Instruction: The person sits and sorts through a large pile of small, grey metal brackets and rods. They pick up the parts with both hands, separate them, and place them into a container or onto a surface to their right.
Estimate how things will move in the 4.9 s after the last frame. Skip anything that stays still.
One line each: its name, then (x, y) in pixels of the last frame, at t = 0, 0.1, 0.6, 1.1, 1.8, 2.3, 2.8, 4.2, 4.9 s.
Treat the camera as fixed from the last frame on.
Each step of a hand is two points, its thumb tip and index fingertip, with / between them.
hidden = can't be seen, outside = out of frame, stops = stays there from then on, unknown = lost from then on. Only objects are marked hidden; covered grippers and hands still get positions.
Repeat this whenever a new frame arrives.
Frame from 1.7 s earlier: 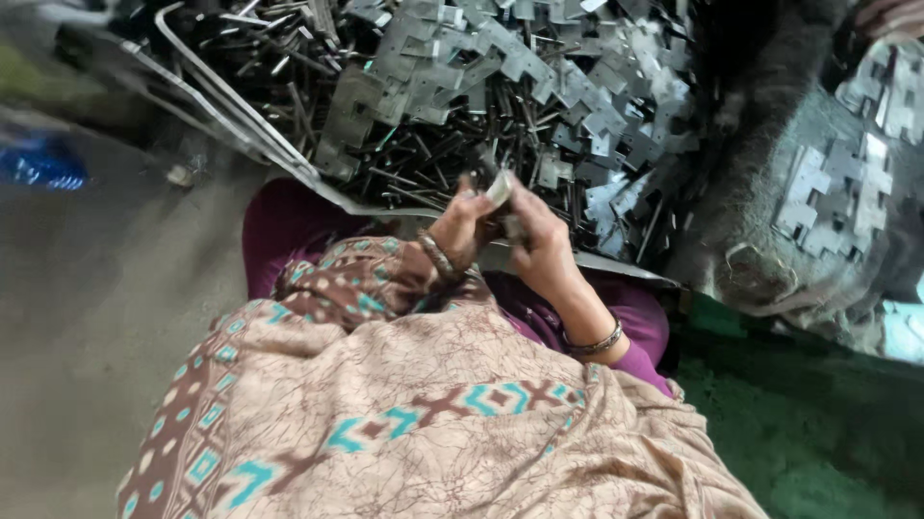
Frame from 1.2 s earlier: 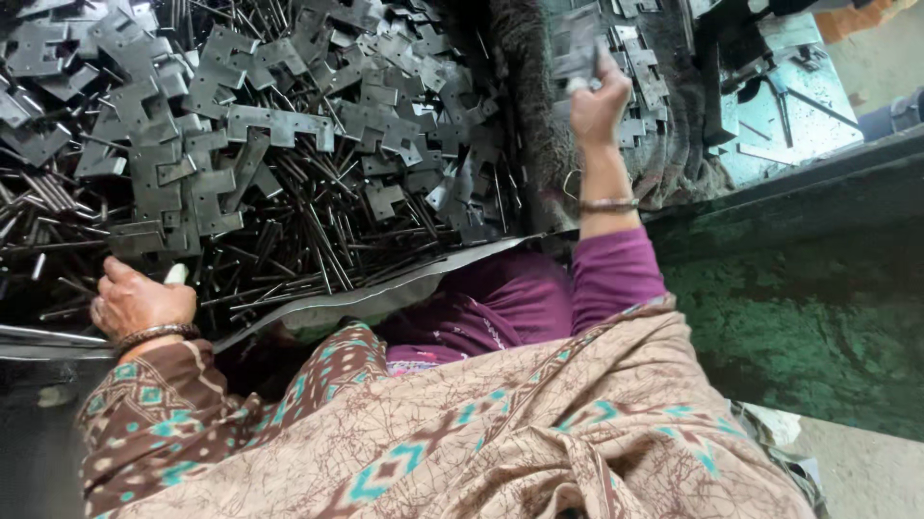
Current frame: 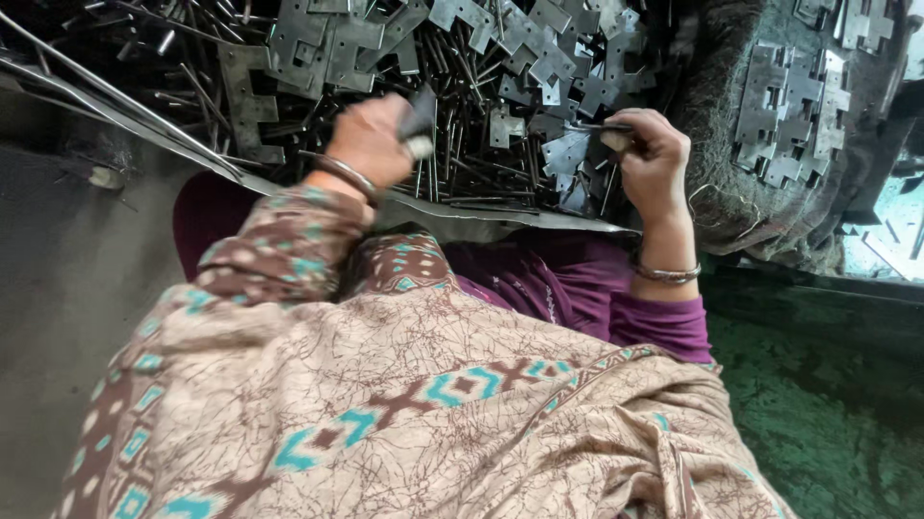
grey notched hinge plate: (419, 115) (445, 148) (395, 132) (433, 143) (746, 86) (810, 99) (794, 115) stops
grey notched hinge plate: (595, 127) (593, 131) (628, 133) (474, 159) (723, 99) (792, 109) (800, 97) stops
grey notched hinge plate: (253, 104) (253, 104) (253, 104) (253, 104) (253, 104) (302, 84) (269, 50) (333, 148) (448, 204)
grey notched hinge plate: hidden hidden hidden hidden hidden (574, 154) (562, 144) (533, 140) (512, 231)
left hand: (415, 138)/(399, 111) (427, 164)/(419, 135) (408, 170)/(419, 153) (459, 154)/(470, 133) (281, 115)/(227, 82) (297, 123)/(269, 100) (300, 53)/(298, 16) (359, 136)/(363, 110) (463, 205)/(488, 183)
right hand: (608, 132)/(608, 123) (623, 134)/(612, 129) (618, 178)/(637, 140) (493, 187)/(498, 136) (731, 125)/(773, 87) (778, 103)/(805, 66) (541, 200)/(558, 180) (555, 202)/(549, 166) (541, 205)/(516, 193)

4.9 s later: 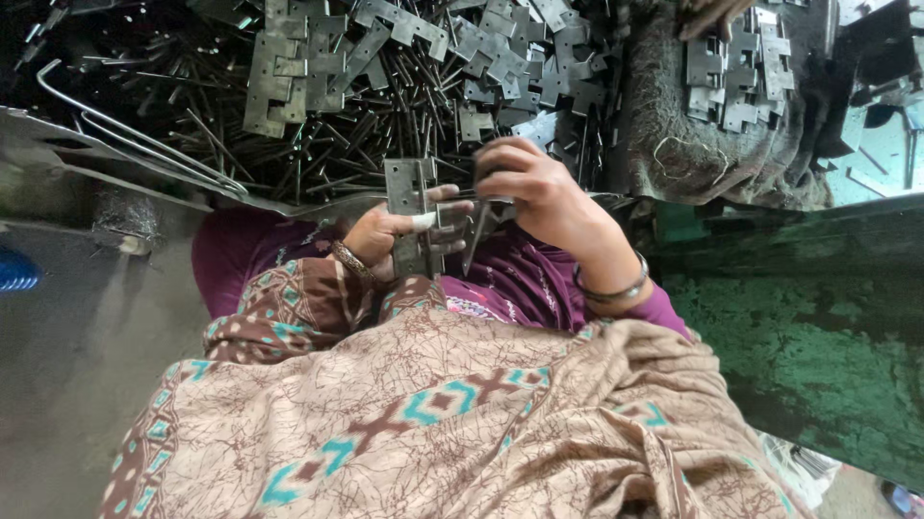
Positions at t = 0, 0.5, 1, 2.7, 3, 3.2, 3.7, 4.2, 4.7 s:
grey notched hinge plate: (411, 216) (383, 195) (423, 199) (836, 8) (784, 5) outside (831, 3) stops
grey notched hinge plate: (479, 231) (403, 218) (429, 207) (830, 17) (785, 16) outside (837, 9) stops
left hand: (429, 214)/(452, 188) (373, 188)/(408, 177) (429, 226)/(441, 198) unknown
right hand: (503, 200)/(473, 193) (418, 243)/(381, 197) (460, 228)/(443, 164) (827, 36)/outside (816, 8)/outside outside (672, 117)/(680, 84) (613, 126)/(616, 101) (588, 138)/(588, 110)

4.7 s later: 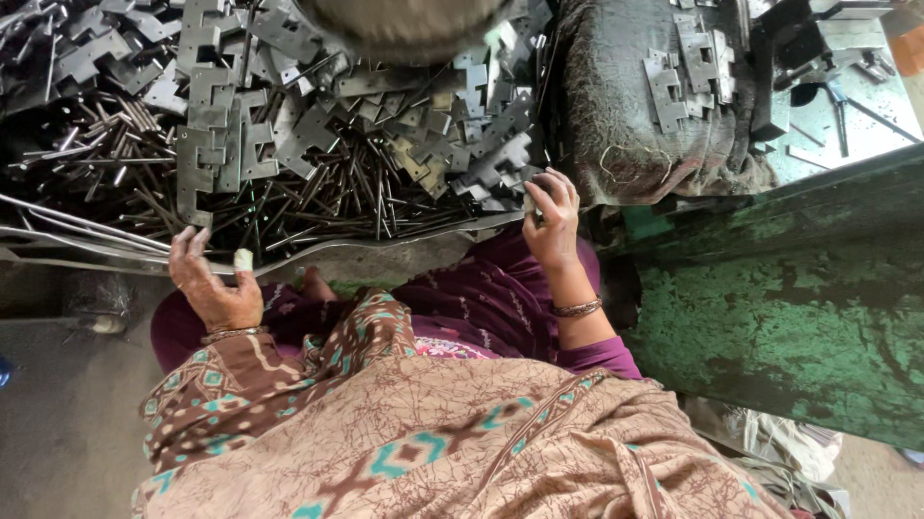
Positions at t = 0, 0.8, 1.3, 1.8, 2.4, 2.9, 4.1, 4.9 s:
grey notched hinge plate: hidden (304, 136) (312, 126) (327, 212) (218, 183) (370, 183) (448, 156) (645, 93)
grey notched hinge plate: hidden hidden hidden hidden (447, 194) (484, 198) (456, 155) (655, 95)
left hand: (246, 252)/(209, 232) (298, 199)/(289, 160) (317, 167)/(331, 158) (340, 254)/(322, 221) (291, 223)/(272, 159) (360, 217)/(357, 179) (306, 197)/(258, 144) (221, 211)/(183, 193)
right hand: (532, 206)/(528, 184) (510, 194)/(499, 172) (420, 115)/(422, 65) (412, 117)/(407, 73) (478, 203)/(476, 171) (526, 186)/(534, 173) (502, 179)/(496, 145) (457, 123)/(472, 79)

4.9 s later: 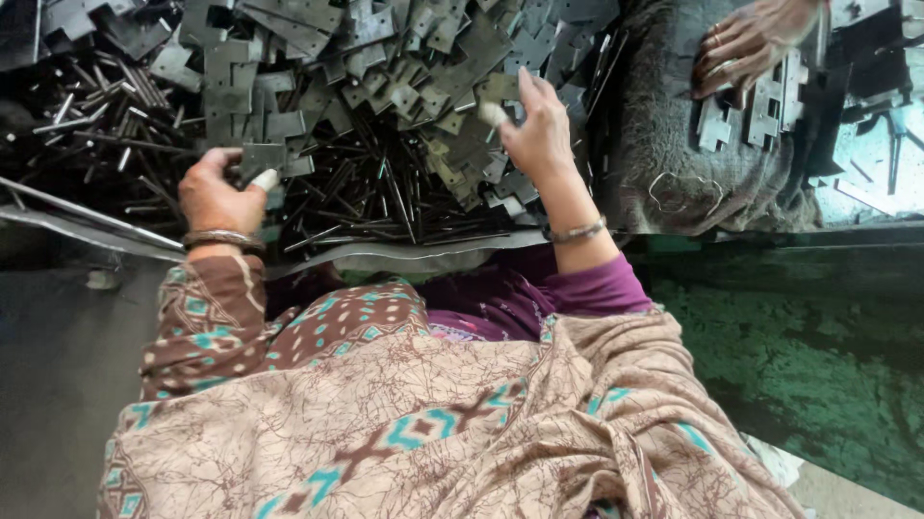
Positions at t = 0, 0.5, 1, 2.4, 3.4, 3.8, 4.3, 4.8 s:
grey notched hinge plate: (263, 161) (212, 162) (346, 190) (409, 175) (720, 78) (710, 104) hidden hidden
grey notched hinge plate: hidden (516, 100) (570, 148) (420, 176) (733, 82) (722, 107) hidden hidden
grey notched hinge plate: hidden hidden hidden hidden (291, 115) (185, 121) (349, 181) (332, 162)
grey notched hinge plate: hidden hidden hidden hidden (437, 174) (416, 182) (487, 168) (495, 182)
left hand: (267, 169)/(234, 147) (176, 124)/(200, 105) (362, 179)/(368, 152) (443, 204)/(420, 157) (273, 121)/(261, 105) (183, 106)/(164, 60) (359, 186)/(360, 184) (350, 154)/(353, 142)
right hand: (506, 110)/(528, 68) (551, 106)/(560, 95) (628, 161)/(634, 149) (454, 215)/(449, 170) (645, 108)/(665, 66) (434, 185)/(412, 162) (507, 182)/(510, 162) (495, 200)/(493, 178)

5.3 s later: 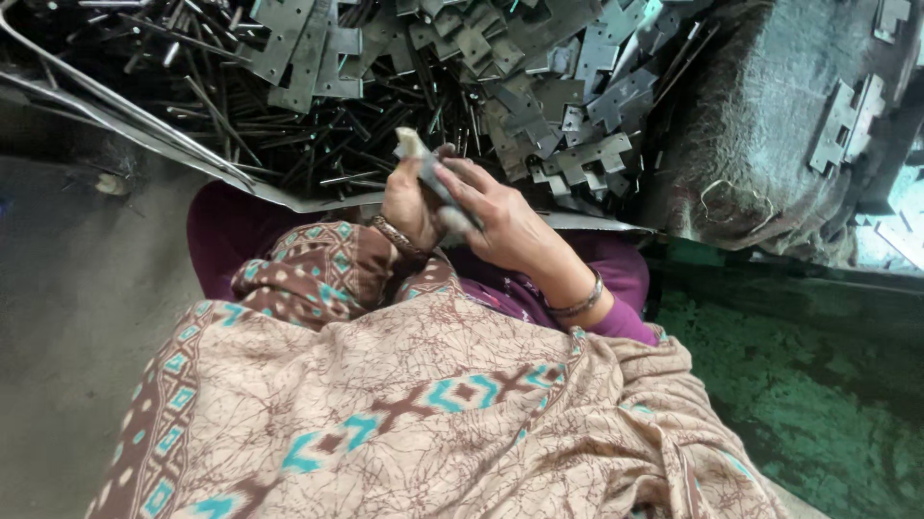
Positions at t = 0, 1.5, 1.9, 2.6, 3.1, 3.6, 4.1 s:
grey notched hinge plate: (429, 173) (795, 117) stops
grey notched hinge plate: (448, 190) (806, 122) stops
grey notched hinge plate: hidden (314, 53) (133, 47) (291, 74) (243, 93) (375, 150) (509, 114)
grey notched hinge plate: hidden hidden hidden (531, 54) (564, 80) (465, 114) (528, 115)
left hand: (428, 150)/(457, 155) (298, 67)/(292, 50) (175, 88)/(145, 46) (306, 101)/(282, 86) (286, 105)/(267, 95) (361, 124)/(371, 101) (454, 151)/(449, 113)
right hand: (460, 215)/(442, 177) (521, 113)/(519, 65) (476, 73)/(473, 50) (568, 119)/(570, 66) (580, 124)/(576, 109) (495, 172)/(494, 144) (550, 160)/(552, 126)

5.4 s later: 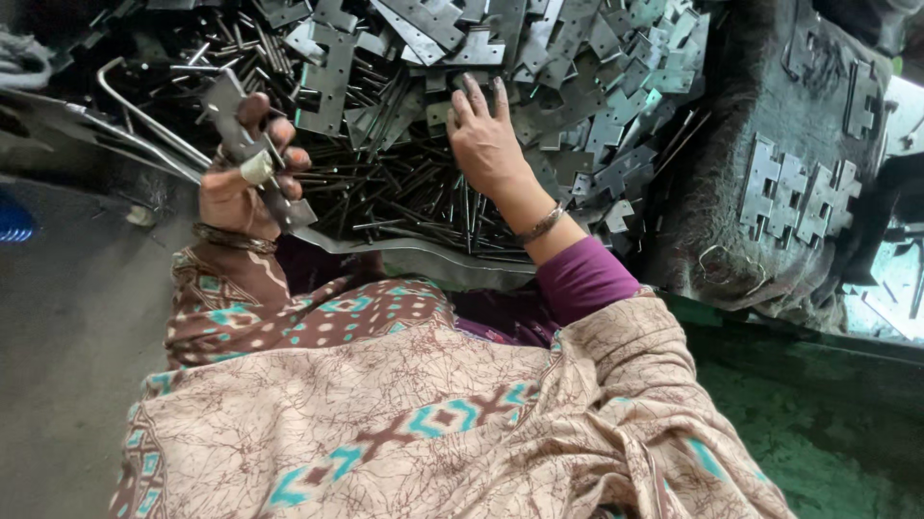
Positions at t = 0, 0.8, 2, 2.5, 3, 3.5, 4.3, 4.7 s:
grey notched hinge plate: (257, 151) (355, 133) (508, 186) (704, 188) (817, 173) (832, 175) stops
grey notched hinge plate: (459, 110) (529, 182) (523, 188) (716, 195) (826, 180) (841, 181) stops
grey notched hinge plate: hidden hidden hidden (394, 110) (412, 113) (461, 168) (452, 176) (425, 180)
grey notched hinge plate: hidden hidden hidden hidden hidden (651, 164) (470, 206) (455, 217)
left hand: (267, 157)/(262, 96) (345, 150)/(340, 133) (447, 200)/(433, 140) (354, 150)/(363, 117) (368, 127)/(380, 121) (420, 168)/(444, 156) (458, 182)/(467, 175) (442, 180)/(457, 172)
right hand: (461, 132)/(458, 111) (555, 174)/(560, 159) (533, 219)/(529, 182) (695, 223)/(710, 192) (792, 199)/(840, 161) (634, 197)/(643, 159) (472, 217)/(481, 176) (458, 213)/(465, 183)

